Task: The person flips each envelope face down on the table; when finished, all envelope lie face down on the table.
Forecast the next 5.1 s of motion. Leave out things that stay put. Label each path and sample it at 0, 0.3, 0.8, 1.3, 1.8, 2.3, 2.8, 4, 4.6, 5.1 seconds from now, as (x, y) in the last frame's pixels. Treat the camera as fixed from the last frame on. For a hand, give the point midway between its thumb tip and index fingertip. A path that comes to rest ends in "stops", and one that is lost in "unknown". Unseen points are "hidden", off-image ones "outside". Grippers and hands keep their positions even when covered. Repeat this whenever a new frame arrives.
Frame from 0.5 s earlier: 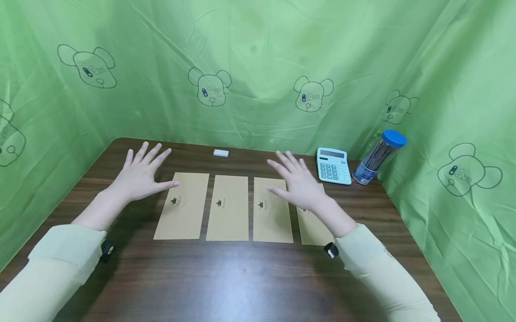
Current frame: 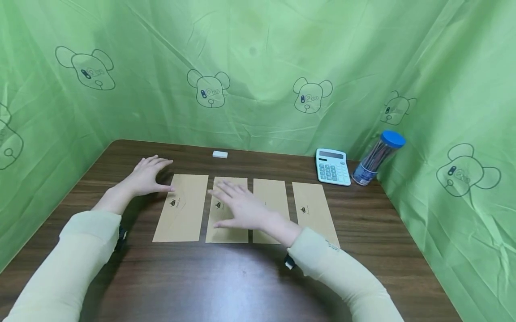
brown paper envelope: (181, 207) (181, 207) (181, 207) (182, 207) (183, 205) (184, 203) (194, 197) (195, 187) (192, 193) (188, 200)
left hand: (169, 175) (169, 180) (172, 183) (171, 181) (170, 176) (172, 171) (179, 165) (183, 152) (177, 165) (178, 176)
right hand: (209, 209) (197, 224) (199, 232) (200, 232) (200, 231) (191, 219) (185, 200) (208, 199) (204, 210) (199, 216)

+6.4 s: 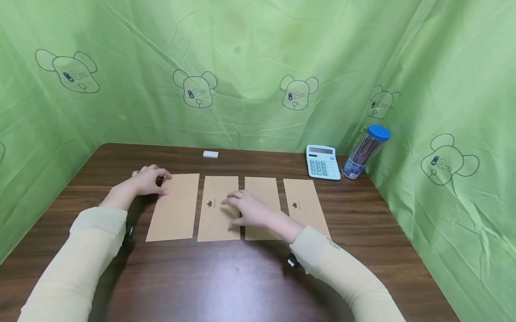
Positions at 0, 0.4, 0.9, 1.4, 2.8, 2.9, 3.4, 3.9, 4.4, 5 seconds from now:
brown paper envelope: (220, 207) (220, 207) (220, 207) (219, 207) (226, 200) (227, 199) (226, 197) (220, 197) (225, 196) (222, 199)
left hand: (167, 186) (176, 179) (205, 186) (203, 183) (210, 170) (211, 168) (218, 161) (224, 161) (210, 168) (209, 178)
right hand: (222, 216) (229, 222) (229, 222) (229, 222) (225, 204) (225, 202) (227, 194) (231, 204) (237, 205) (232, 210)

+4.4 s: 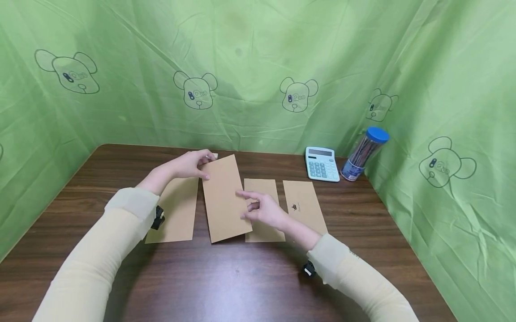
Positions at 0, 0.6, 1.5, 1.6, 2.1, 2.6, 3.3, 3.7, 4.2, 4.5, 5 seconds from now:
brown paper envelope: (225, 198) (222, 201) (218, 207) stops
left hand: (210, 169) (208, 180) (210, 188) (209, 188) (210, 187) (229, 184) (248, 188) (248, 186) (246, 182) (247, 179) (251, 173)
right hand: (237, 206) (232, 212) (232, 219) (236, 217) (270, 219) (277, 224) (277, 224) (277, 224) (276, 221) (268, 214) (259, 202)

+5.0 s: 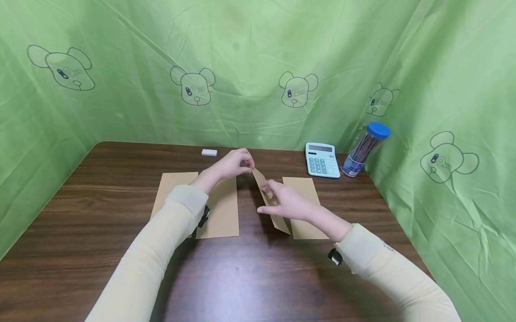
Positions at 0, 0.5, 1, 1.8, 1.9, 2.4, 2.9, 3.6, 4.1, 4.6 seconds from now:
brown paper envelope: (271, 202) (271, 197) (269, 190) (270, 191) (270, 193) (265, 200) (263, 202) stops
left hand: (250, 170) (253, 163) (254, 154) (244, 167) (244, 167) (245, 172) (248, 180) (248, 185) stops
right hand: (258, 199) (269, 192) (279, 190) (284, 195) (284, 196) (277, 208) (274, 211) (273, 212) (287, 212) (315, 217)

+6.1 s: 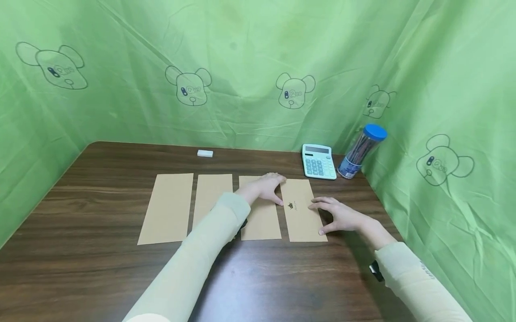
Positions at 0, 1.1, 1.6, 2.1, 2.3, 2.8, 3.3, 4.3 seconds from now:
left hand: (285, 191) (283, 192) (282, 191) (282, 188) (284, 187) (284, 183) (288, 175) (279, 199)
right hand: (314, 221) (314, 222) (314, 221) (313, 217) (309, 212) (305, 207) (311, 199) (314, 196)

